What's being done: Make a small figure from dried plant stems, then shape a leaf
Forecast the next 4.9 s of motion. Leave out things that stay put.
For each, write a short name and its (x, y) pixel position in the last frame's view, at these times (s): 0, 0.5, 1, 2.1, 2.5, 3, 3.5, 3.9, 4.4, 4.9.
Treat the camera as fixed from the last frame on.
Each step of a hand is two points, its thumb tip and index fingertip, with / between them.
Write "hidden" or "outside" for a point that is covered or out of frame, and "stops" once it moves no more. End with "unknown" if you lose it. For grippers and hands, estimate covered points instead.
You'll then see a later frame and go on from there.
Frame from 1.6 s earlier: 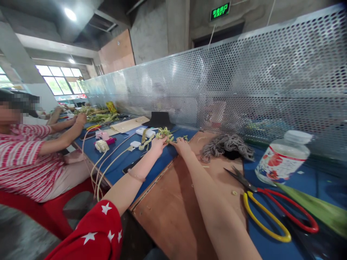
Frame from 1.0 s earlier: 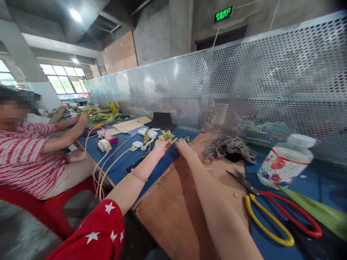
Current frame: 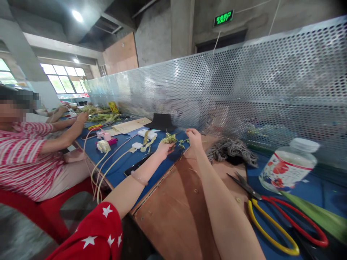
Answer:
right hand: (186, 132)/(186, 130) (183, 133)/(180, 133) (187, 142)/(183, 141) (192, 141)/(185, 138) (192, 141)/(186, 137) (192, 141)/(187, 137) (194, 141)/(188, 136) (199, 135)/(193, 131) (240, 119)/(228, 107) (319, 89)/(308, 63)

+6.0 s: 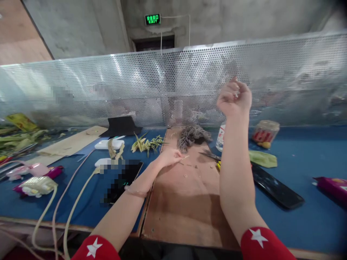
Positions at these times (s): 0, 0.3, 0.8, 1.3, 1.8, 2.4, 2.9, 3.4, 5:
left hand: (183, 160)/(182, 160) (183, 160)/(183, 160) (182, 160)/(181, 160) (179, 146)/(173, 151) (174, 143)/(177, 143) (177, 147)/(177, 149) (177, 148)/(179, 149) (172, 149)/(174, 147) (167, 146)/(168, 135)
right hand: (236, 83)/(240, 72) (236, 81)/(237, 77) (208, 80)/(205, 87) (185, 139)/(178, 134) (173, 149)/(174, 146) (172, 144)/(173, 142) unknown

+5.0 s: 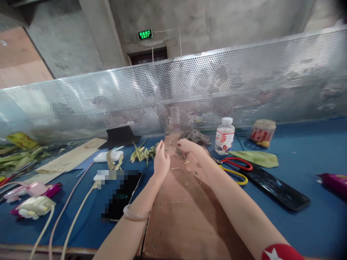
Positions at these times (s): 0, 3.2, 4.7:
bundle of gray yarn: (195, 139) (189, 142) (183, 143)

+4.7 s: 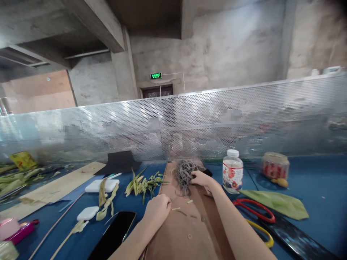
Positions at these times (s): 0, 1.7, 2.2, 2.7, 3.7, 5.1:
left hand: (169, 203)/(170, 208) (172, 202)/(173, 206) (170, 201)/(172, 205) (166, 198)/(169, 200) (168, 201)/(171, 203) (173, 206)/(175, 208)
right hand: (188, 177)/(188, 174) (174, 162)/(170, 153) (199, 215)/(185, 211) (199, 218)/(187, 220) (214, 247)/(204, 224) unknown

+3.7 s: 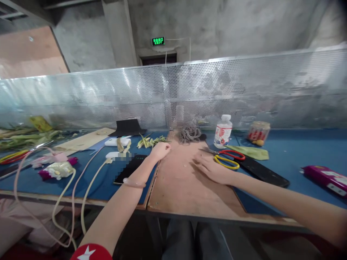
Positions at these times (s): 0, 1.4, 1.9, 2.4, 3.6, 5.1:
left hand: (170, 149)/(172, 151) (174, 151)/(175, 154) (174, 152)/(176, 154) (172, 151)/(170, 154) (199, 158)/(200, 162) (200, 159)/(201, 164)

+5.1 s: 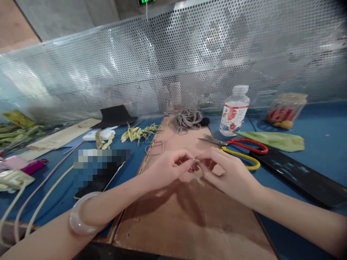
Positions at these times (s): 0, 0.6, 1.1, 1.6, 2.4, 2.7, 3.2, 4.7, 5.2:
scissors with red and yellow handles: (235, 149) (235, 149) (230, 149) (226, 148) (212, 160) (210, 164) (209, 166) stops
tiny pale plant stem piece: (196, 160) (197, 164) (187, 147) (184, 141) (173, 136) (175, 139) (177, 142) stops
left hand: (195, 162)/(198, 169) (196, 168)/(197, 173) (188, 148)/(190, 155) (183, 143)/(189, 146) (172, 138)/(179, 143) (173, 141)/(179, 147) (175, 143)/(180, 151) (175, 147)/(180, 152) (175, 147)/(182, 152)

